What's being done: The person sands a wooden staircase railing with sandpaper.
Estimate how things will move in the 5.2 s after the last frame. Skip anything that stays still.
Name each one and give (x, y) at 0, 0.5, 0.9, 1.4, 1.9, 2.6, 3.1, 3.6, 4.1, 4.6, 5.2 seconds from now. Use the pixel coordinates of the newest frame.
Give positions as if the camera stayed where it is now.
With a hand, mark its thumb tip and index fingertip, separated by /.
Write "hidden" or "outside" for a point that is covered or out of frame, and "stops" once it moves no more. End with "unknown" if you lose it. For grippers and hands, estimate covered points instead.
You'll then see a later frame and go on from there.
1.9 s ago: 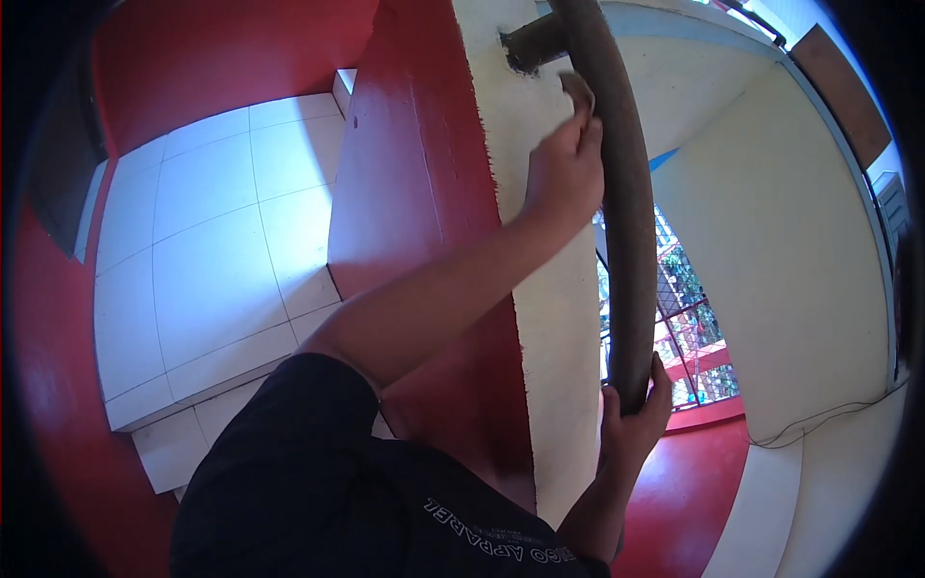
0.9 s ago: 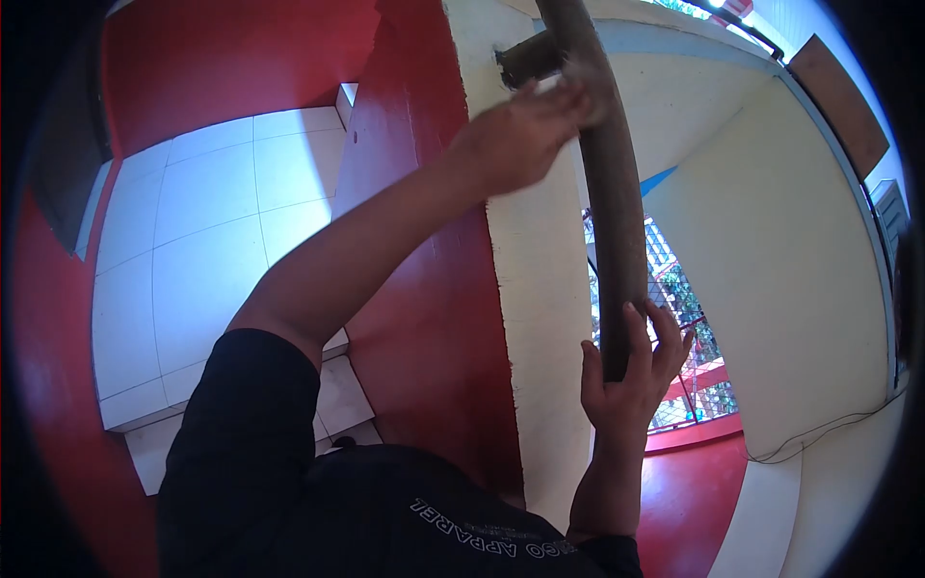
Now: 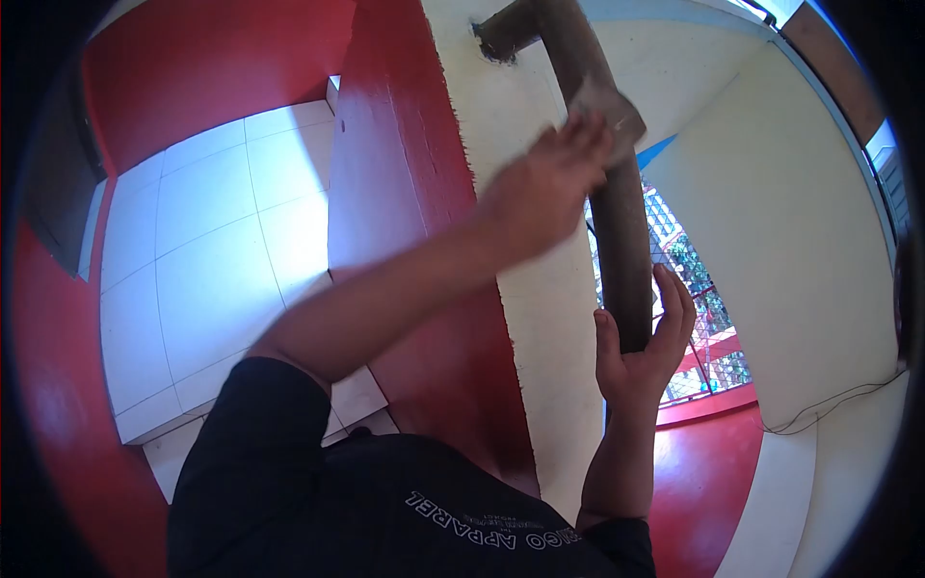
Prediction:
folded piece of sandpaper: (608, 118) (578, 162) (567, 138) (574, 164) (581, 200) (548, 82) (553, 90) (551, 96) (553, 84) (571, 80) (616, 114)
left hand: (592, 179)/(608, 133) (588, 199)/(592, 171) (578, 175)/(591, 168) (566, 152)/(594, 149) (575, 172)/(602, 174) (550, 85)/(575, 87) (561, 105)/(580, 93) (557, 110)/(575, 102) (567, 111)/(572, 101) (586, 114)/(580, 93) (596, 162)/(610, 127)
right hand: (604, 313)/(660, 268) (599, 315)/(661, 272) (596, 322)/(662, 274) (594, 327)/(661, 280) (617, 340)/(664, 280) (610, 334)/(661, 277) (613, 338)/(659, 279) (608, 337)/(657, 279) (601, 331)/(651, 279) (602, 329)/(651, 277) (605, 345)/(650, 286)

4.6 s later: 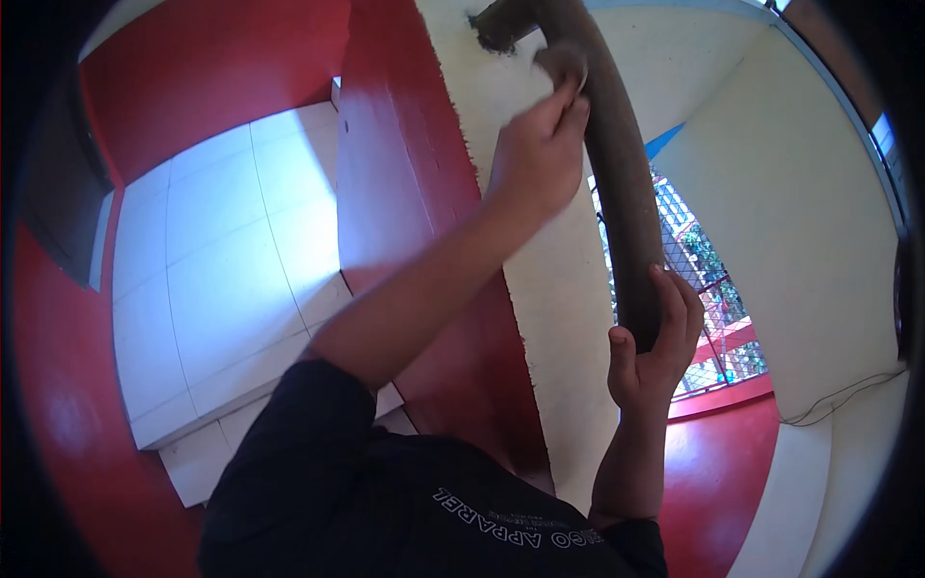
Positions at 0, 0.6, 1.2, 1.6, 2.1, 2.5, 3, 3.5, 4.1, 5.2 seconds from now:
folded piece of sandpaper: (564, 68) (612, 100) (281, 207) (319, 238) (320, 226) (330, 259) (369, 270) (416, 174) (581, 87) (551, 85)
left hand: (581, 102)/(575, 81) (594, 151)/(607, 114) (281, 268)/(279, 229) (292, 271)/(298, 251) (294, 255)/(295, 239) (290, 276)/(289, 252) (351, 289)/(334, 254) (381, 237)/(400, 195) (594, 108)/(586, 91) (549, 58)/(558, 48)
right hand: (606, 325)/(657, 269) (610, 342)/(657, 278) (655, 364)/(674, 336) (635, 475)/(640, 470) (635, 484)/(650, 479) (612, 487)/(625, 484) (607, 514)/(618, 514) (625, 525)/(634, 522) (606, 412)/(662, 385) (615, 403)/(666, 383)

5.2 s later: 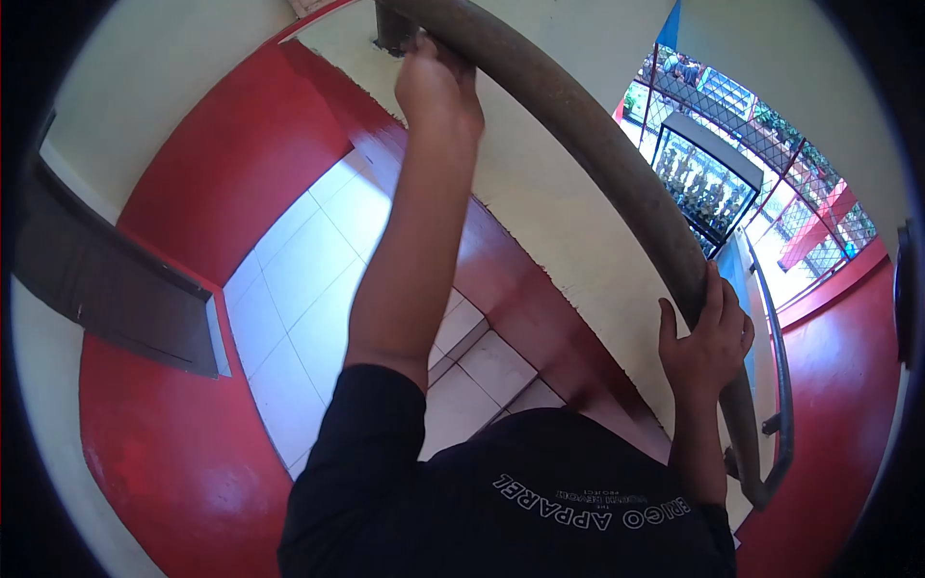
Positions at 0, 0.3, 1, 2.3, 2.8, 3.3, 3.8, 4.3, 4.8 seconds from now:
folded piece of sandpaper: (445, 52) (462, 71) (482, 82) (377, 8) outside (516, 38) (524, 15) (493, 8) (396, 7)
left hand: (421, 37)/(430, 22) (435, 56)/(447, 36) (453, 58)/(468, 41) outside outside (523, 77)/(548, 56) (531, 42)/(539, 32) (492, 43)/(513, 32) (418, 10)/(417, 1)

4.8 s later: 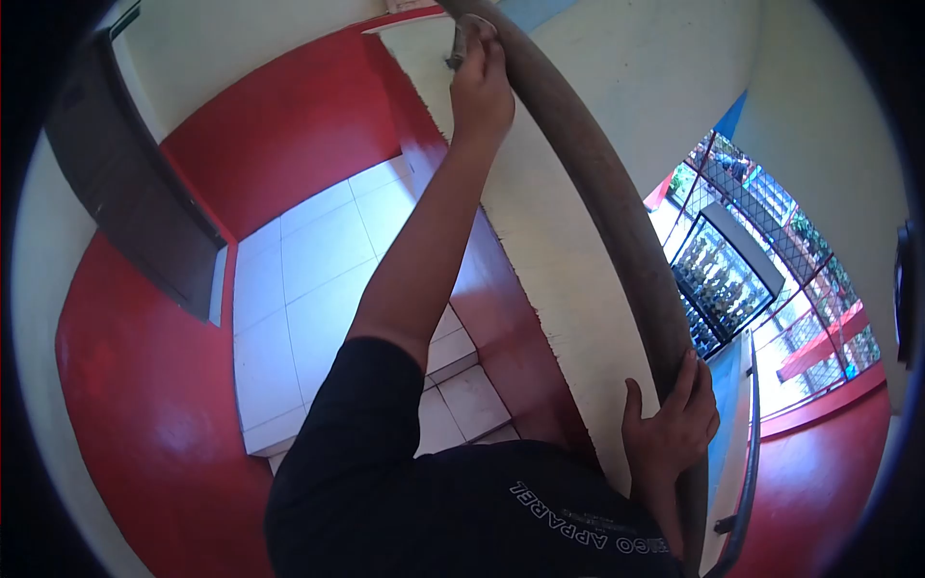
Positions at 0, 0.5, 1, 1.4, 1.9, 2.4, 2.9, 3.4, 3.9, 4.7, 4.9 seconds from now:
folded piece of sandpaper: (473, 35) (489, 74) (506, 99) (508, 108) (510, 94) (494, 93) (473, 64) (472, 63) (520, 102) (538, 131) (516, 110)
left hand: (490, 44)/(492, 35) (477, 74)/(502, 55) (487, 82)/(519, 73) (490, 92)/(513, 84) (524, 93)/(499, 70) (489, 92)/(499, 86) (477, 75)/(485, 62) (475, 65)/(501, 56) (501, 86)/(531, 72) (524, 108)/(553, 92) (509, 100)/(532, 77)

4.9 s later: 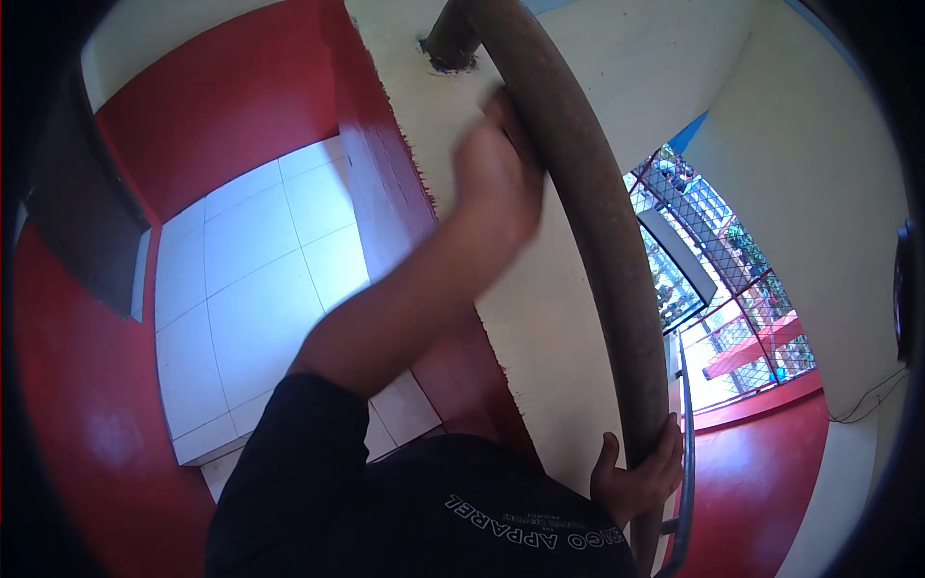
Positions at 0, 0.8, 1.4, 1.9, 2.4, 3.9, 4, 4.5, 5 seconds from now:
folded piece of sandpaper: (512, 123) (510, 130) (470, 48) (455, 32) (454, 26) (558, 202) (549, 175) (541, 166) (602, 226)
left hand: (506, 109)/(540, 84) (491, 93)/(535, 76) (469, 51)/(513, 52) (472, 39)/(492, 30) (464, 32)/(481, 23) (581, 236)/(571, 170) (562, 206)/(552, 155) (556, 186)/(576, 183) (595, 279)/(618, 229)

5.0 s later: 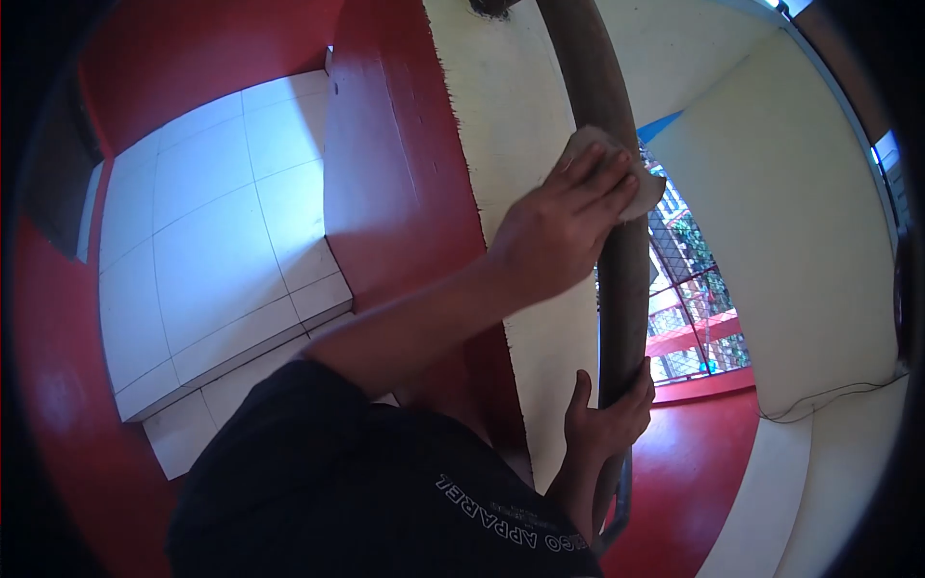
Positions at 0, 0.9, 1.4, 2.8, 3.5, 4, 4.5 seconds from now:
folded piece of sandpaper: (619, 173) (567, 221) (595, 137) (614, 136) (593, 131) (604, 165) (614, 201)
left hand: (604, 218)/(634, 178) (540, 213)/(565, 199) outside outside outside unknown
right hand: (579, 374)/(647, 362) (525, 269)/(601, 203) (579, 172)/(564, 141) (585, 188)/(574, 128) (574, 188)/(567, 130) unknown

